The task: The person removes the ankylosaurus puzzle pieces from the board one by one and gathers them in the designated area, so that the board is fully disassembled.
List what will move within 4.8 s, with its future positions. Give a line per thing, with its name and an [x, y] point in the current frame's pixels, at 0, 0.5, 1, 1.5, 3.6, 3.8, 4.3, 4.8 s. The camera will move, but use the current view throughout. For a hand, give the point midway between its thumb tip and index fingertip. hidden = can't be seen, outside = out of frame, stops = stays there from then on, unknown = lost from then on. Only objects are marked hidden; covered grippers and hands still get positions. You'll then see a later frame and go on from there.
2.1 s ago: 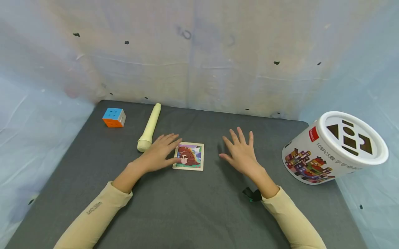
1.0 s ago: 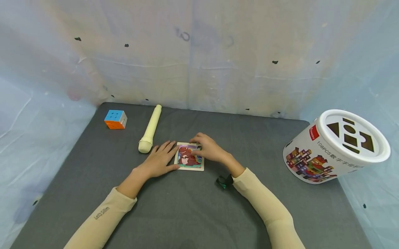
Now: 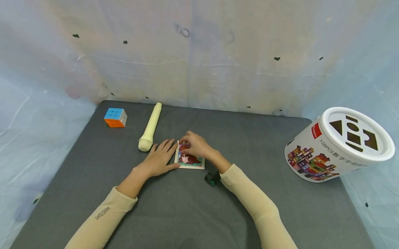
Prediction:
pink and red corner puzzle piece: [183, 147] [183, 146] [183, 145] [187, 142] [216, 143] stops
right hand: [177, 148] [178, 148] [178, 145] [183, 141] [211, 143] stops

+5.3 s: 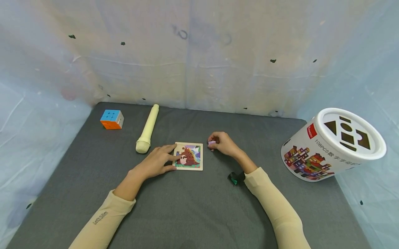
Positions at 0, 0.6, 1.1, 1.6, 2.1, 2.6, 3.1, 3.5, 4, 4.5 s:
right hand: [206, 144] [205, 147] [201, 146] [182, 149] stops

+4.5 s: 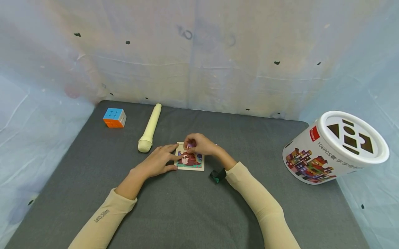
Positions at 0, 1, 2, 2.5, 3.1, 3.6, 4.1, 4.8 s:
pink and orange edge puzzle piece: [191, 145] [193, 145] [227, 147] stops
right hand: [182, 150] [185, 147] [221, 147] stops

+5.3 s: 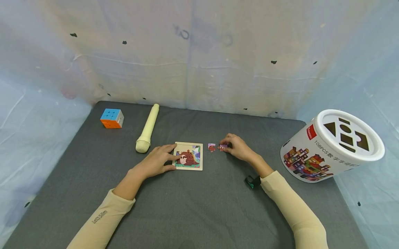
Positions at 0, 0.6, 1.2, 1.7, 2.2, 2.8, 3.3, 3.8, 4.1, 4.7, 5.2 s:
right hand: [219, 147] [218, 148] [201, 142] [191, 151] [190, 152] [190, 153] [190, 152] [190, 152] [189, 150] [190, 149] [193, 144]

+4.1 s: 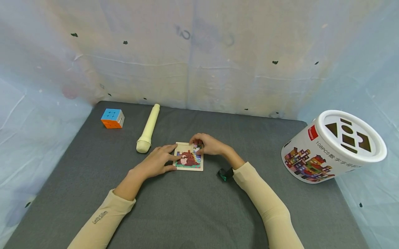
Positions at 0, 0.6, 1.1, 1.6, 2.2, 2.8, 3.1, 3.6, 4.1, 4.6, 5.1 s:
white and purple corner puzzle piece: [196, 148] [196, 148] [198, 146] [225, 146] [234, 149] stops
right hand: [189, 150] [190, 150] [194, 145] [221, 144] [231, 148] stops

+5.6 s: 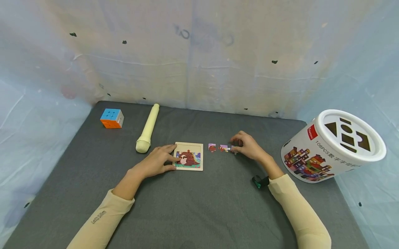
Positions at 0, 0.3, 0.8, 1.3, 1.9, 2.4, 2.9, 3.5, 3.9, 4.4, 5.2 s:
blue and red edge puzzle piece: [181, 155] [181, 155] [181, 155] [181, 155] [181, 156] [180, 155] [180, 155] [181, 155] [183, 154] [188, 150] [208, 155]
left hand: [176, 165] [175, 164] [173, 164] [173, 157] unknown
right hand: [227, 147] [207, 148] [180, 154] [179, 156] [180, 156] [179, 156] [178, 156] [180, 155] [181, 154] [186, 146] [208, 151]

